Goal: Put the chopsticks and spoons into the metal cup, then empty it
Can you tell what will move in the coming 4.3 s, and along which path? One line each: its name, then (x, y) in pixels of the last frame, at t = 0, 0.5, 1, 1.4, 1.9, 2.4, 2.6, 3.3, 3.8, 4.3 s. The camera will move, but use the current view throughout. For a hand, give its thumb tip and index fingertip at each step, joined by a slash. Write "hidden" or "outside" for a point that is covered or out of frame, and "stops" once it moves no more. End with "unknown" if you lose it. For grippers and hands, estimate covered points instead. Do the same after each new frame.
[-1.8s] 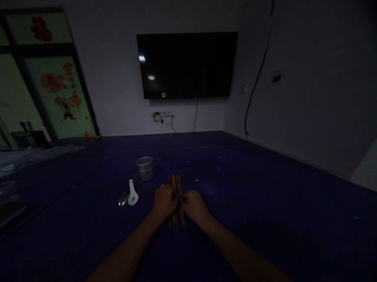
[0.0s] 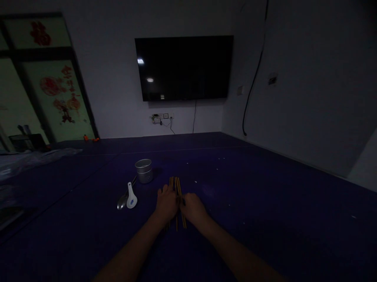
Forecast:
left hand: (178, 196)/(177, 198) (167, 195)/(165, 197) (171, 195)/(169, 200) (173, 194)/(170, 197) (173, 194)/(170, 197) (174, 194)/(169, 197) (172, 194)/(169, 196) stops

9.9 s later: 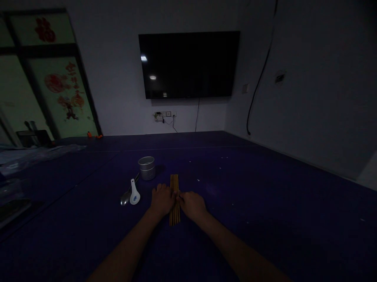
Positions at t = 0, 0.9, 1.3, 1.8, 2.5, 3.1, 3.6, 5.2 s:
white ceramic soup spoon: (134, 193) (134, 193) (134, 193) (136, 196) (143, 192) (151, 187) (173, 196) (184, 192)
left hand: (175, 192)/(171, 196) (175, 191)/(171, 195) (173, 186)/(168, 191) (136, 182)/(129, 182) (136, 185)/(134, 186) (152, 176)/(149, 172) (174, 180)/(168, 173) (135, 185)/(131, 186)
right hand: (178, 197)/(179, 200) (177, 198)/(178, 198) (178, 196)/(178, 193) (187, 186)/(185, 187) (185, 189)/(185, 195) (180, 192)/(180, 198) (175, 199)/(174, 205) (187, 189)/(186, 189)

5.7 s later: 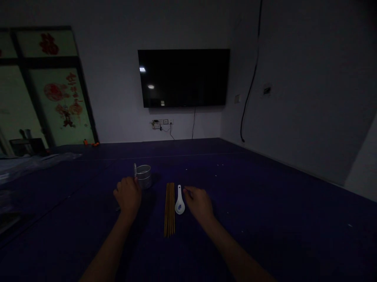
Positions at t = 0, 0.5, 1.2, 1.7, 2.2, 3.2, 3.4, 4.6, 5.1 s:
shiny oval metal spoon: (136, 177) (158, 182) (193, 190) (182, 181) (189, 189) (188, 196) (187, 196) hidden hidden
round metal spoon with straight handle: (130, 192) (130, 192) (130, 192) (130, 192) (129, 191) (129, 191) (129, 190) (193, 184) (194, 184)
left hand: (137, 181)/(134, 184) (174, 195)/(174, 195) (188, 212)/(181, 203) (181, 201)/(175, 199) (140, 182)/(134, 186) (126, 197)/(123, 199) (125, 197)/(124, 199) (177, 198)/(178, 195) (184, 206)/(177, 204)
right hand: (184, 190)/(182, 190) (178, 190)/(179, 202) (200, 179)/(192, 183) (181, 190)/(178, 193) (195, 197)/(189, 200) (190, 204)/(191, 205) (190, 204)/(192, 204) (181, 186)/(179, 199) (193, 179)/(187, 187)

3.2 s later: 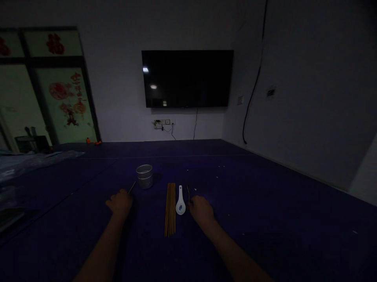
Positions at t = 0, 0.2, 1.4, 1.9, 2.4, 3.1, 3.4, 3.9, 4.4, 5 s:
round metal spoon with straight handle: (131, 190) (130, 189) (191, 186) (195, 185) (189, 182) (196, 194) (195, 195) (192, 195) stops
left hand: (127, 196)/(125, 198) (127, 196)/(125, 198) (178, 198)/(179, 195) (185, 206)/(178, 204) (187, 209)/(178, 203) (176, 204)/(180, 197) (175, 204)/(179, 198) (171, 203)/(176, 198) (173, 202)/(176, 197) (179, 210)/(187, 200)
right hand: (191, 204)/(192, 206) (191, 204)/(192, 205) (183, 187)/(180, 199) (194, 180)/(188, 188) (186, 185)/(181, 188) (197, 199)/(197, 201) (196, 201)/(196, 202) (194, 201)/(195, 203) (194, 201)/(195, 203) (190, 204)/(189, 201)

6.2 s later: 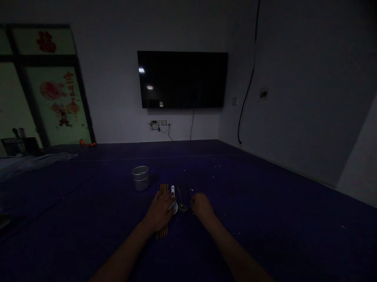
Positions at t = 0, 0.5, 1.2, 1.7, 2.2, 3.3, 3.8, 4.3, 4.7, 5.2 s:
metal cup: (141, 178) (141, 178) (141, 178) (141, 177) (177, 188) (204, 185) stops
left hand: (172, 210)/(178, 200) (171, 209)/(177, 200) (152, 188)/(153, 177) (143, 184)/(146, 181) (172, 203)/(177, 196) (160, 195)/(158, 198) (160, 196)/(158, 200) (161, 199)/(157, 204) stops
right hand: (192, 202)/(192, 203) (192, 201)/(189, 205) (189, 193)/(185, 194) (186, 191)/(181, 190) (178, 197)/(186, 172) (196, 188)/(214, 175) (197, 180)/(220, 168) (179, 197)/(182, 204) stops

